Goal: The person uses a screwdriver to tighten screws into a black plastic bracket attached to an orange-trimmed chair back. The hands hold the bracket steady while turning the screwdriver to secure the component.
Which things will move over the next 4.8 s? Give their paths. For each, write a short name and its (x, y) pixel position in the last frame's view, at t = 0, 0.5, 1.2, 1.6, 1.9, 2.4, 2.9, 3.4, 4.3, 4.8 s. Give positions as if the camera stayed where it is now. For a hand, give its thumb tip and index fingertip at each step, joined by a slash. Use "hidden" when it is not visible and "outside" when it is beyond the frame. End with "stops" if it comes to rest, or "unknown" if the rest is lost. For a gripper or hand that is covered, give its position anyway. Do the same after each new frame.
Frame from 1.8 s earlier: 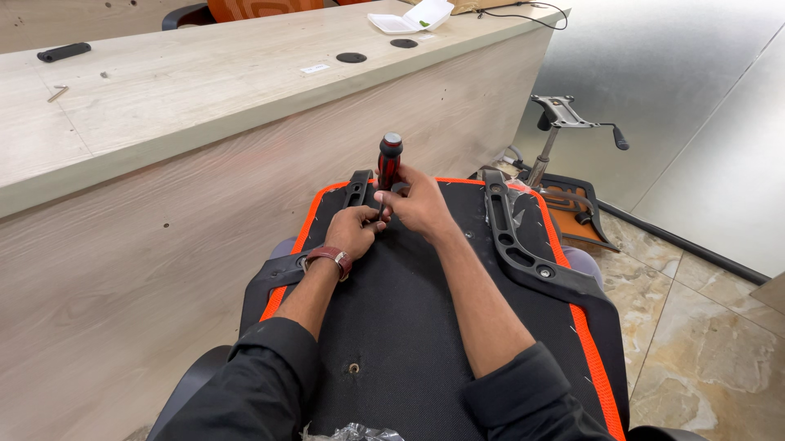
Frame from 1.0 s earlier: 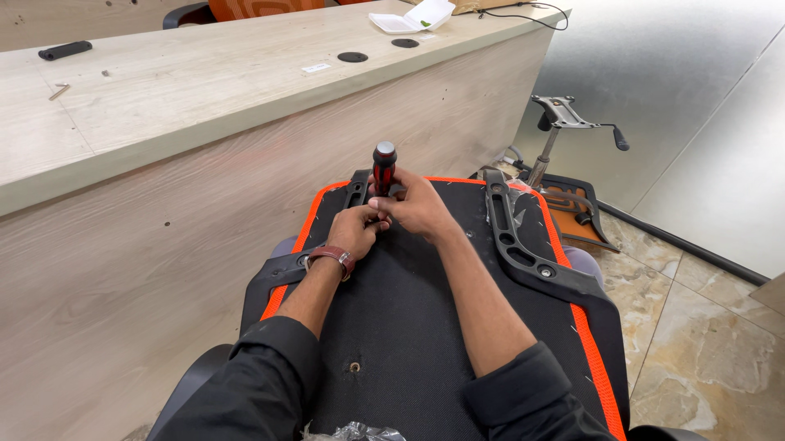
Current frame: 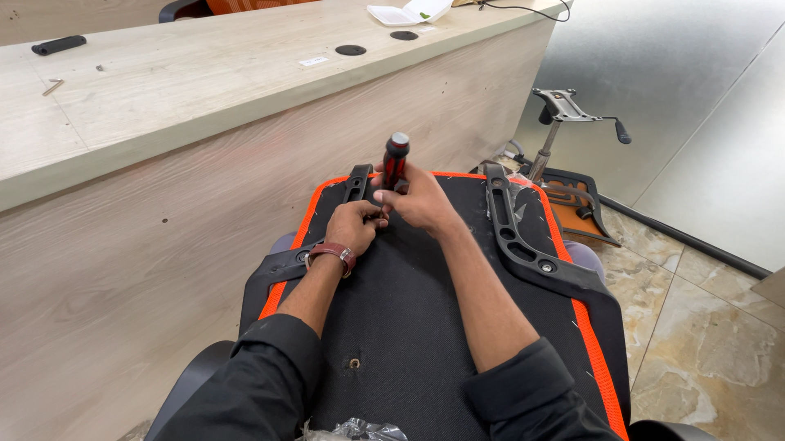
red and black screwdriver: (392, 173) (392, 168) (383, 168) (386, 165) (385, 170) (381, 170) (384, 171) (381, 170) (527, 159) (523, 162)
left hand: (380, 217)/(385, 214) (384, 217)/(387, 215) (386, 216)/(387, 216) (386, 215)/(387, 216) (388, 217)/(385, 219) (380, 221)/(380, 210) (386, 219)/(381, 216) (385, 221)/(378, 211) (469, 227)/(468, 222) (477, 231)/(477, 230)
right hand: (375, 196)/(379, 171) (373, 192)/(380, 170) (381, 192)/(379, 166) (377, 187)/(389, 165) (378, 192)/(373, 171) (374, 189)/(377, 168) (375, 191)/(375, 170) (372, 190)/(374, 172) (507, 161)/(516, 156) (503, 165)/(515, 156)

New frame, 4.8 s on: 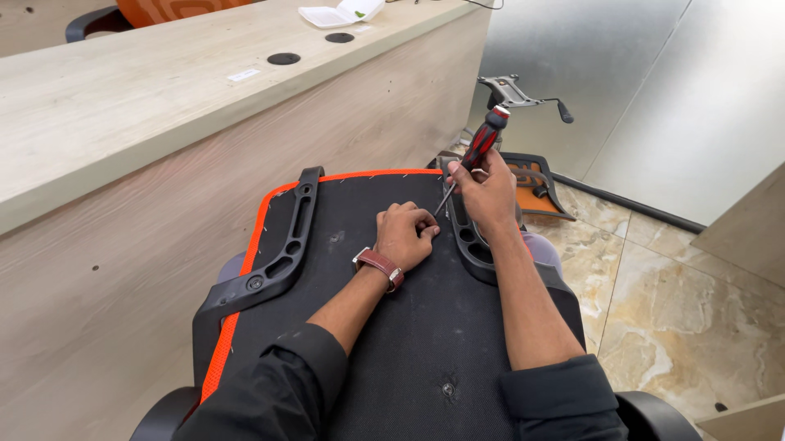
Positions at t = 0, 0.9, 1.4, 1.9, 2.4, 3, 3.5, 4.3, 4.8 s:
red and black screwdriver: (471, 159) (455, 160) (435, 167) (455, 170) (466, 170) (474, 170) (471, 173) (456, 171) (453, 171)
right hand: (452, 164)/(463, 154) (435, 173)/(446, 163) (422, 183)/(431, 167) (439, 187)/(442, 176) (444, 180)/(450, 179) (448, 181)/(457, 178) (441, 184)/(454, 173) (426, 194)/(440, 173) (424, 197)/(444, 186)

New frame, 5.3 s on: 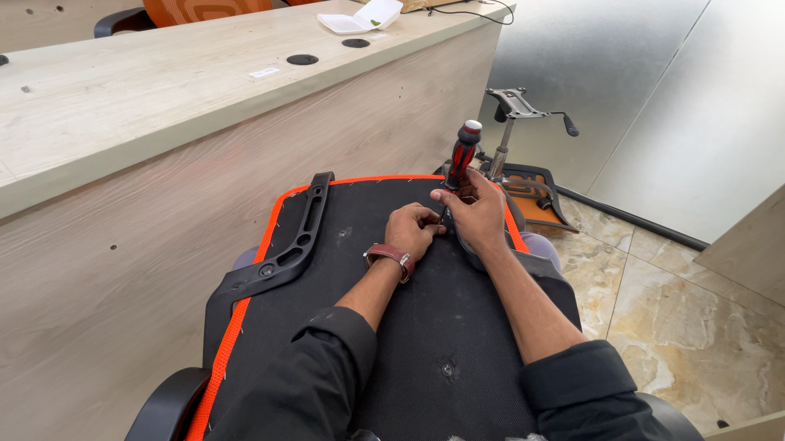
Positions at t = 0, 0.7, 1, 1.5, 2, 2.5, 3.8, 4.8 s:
right hand: (434, 195)/(449, 179) (436, 193)/(449, 180) (437, 193)/(447, 183) (432, 197)/(443, 181) (432, 192)/(436, 182) (434, 162)/(442, 174) (440, 180)/(441, 167) (453, 180)/(453, 170)

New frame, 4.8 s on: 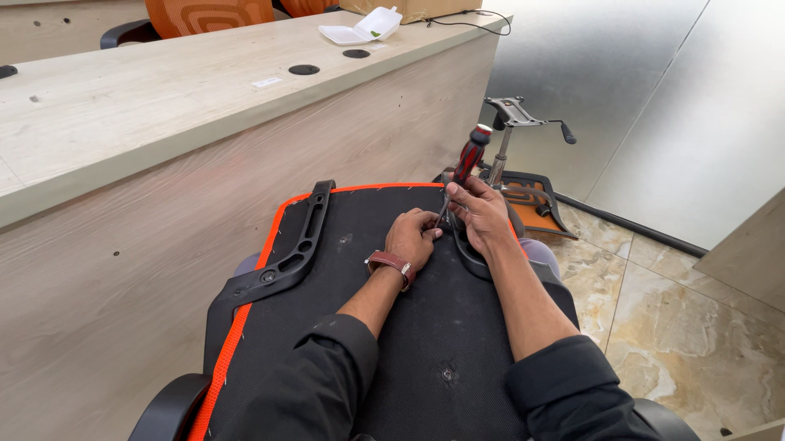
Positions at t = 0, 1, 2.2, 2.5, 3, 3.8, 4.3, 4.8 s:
left hand: (440, 230)/(438, 222) (435, 228)/(437, 226) (421, 213)/(424, 206) (428, 229)/(434, 221) (428, 212)/(425, 201) (440, 230)/(430, 226) (437, 227)/(436, 223) (342, 219)/(318, 201)
right hand: (452, 185)/(452, 175) (441, 197)/(448, 192) (447, 200)/(449, 184) (445, 197)/(448, 181) (443, 199)/(451, 186) (435, 208)/(447, 188) (435, 207)/(438, 198) (451, 189)/(453, 197)

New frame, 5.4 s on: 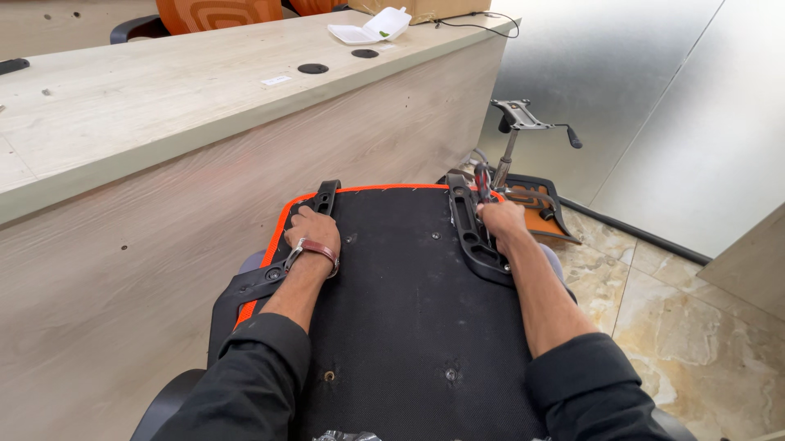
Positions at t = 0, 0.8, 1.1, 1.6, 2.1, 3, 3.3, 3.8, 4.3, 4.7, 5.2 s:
red and black screwdriver: (483, 196) (490, 168) (470, 172) (482, 185) (475, 182) (456, 182) (460, 180) (455, 182) (457, 185) (464, 184) (464, 182)
left hand: (325, 235)/(309, 227) (423, 234)/(426, 229) (442, 240)/(451, 235) (441, 243)/(443, 232) (440, 240)/(440, 232) (444, 239)/(439, 234) (443, 235)/(440, 231) (445, 238)/(442, 234) (445, 240)/(443, 233) (445, 241)/(445, 233) (446, 243)/(438, 235)
right hand: (477, 203)/(492, 213) (482, 191)/(477, 193) (457, 200)/(455, 204) (453, 207)/(464, 197) (452, 210)/(471, 182) (438, 214)/(452, 194) (441, 209)/(441, 205) (439, 217)/(443, 204) (436, 217)/(443, 210) (441, 213)/(445, 206) (443, 213)/(446, 200)

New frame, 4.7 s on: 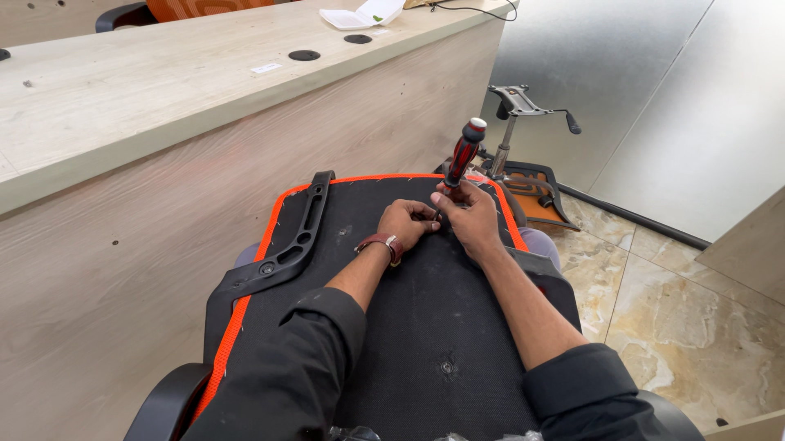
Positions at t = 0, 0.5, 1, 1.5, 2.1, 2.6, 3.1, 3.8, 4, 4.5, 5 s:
left hand: (439, 225)/(438, 217) (440, 228)/(432, 220) (440, 228)/(435, 221) (435, 224)/(433, 216) (415, 151)/(419, 136) (438, 226)/(436, 217) (436, 218)/(433, 218) (435, 214)/(437, 213) (438, 220)/(432, 216) (432, 213)/(435, 209) (440, 221)/(438, 212)

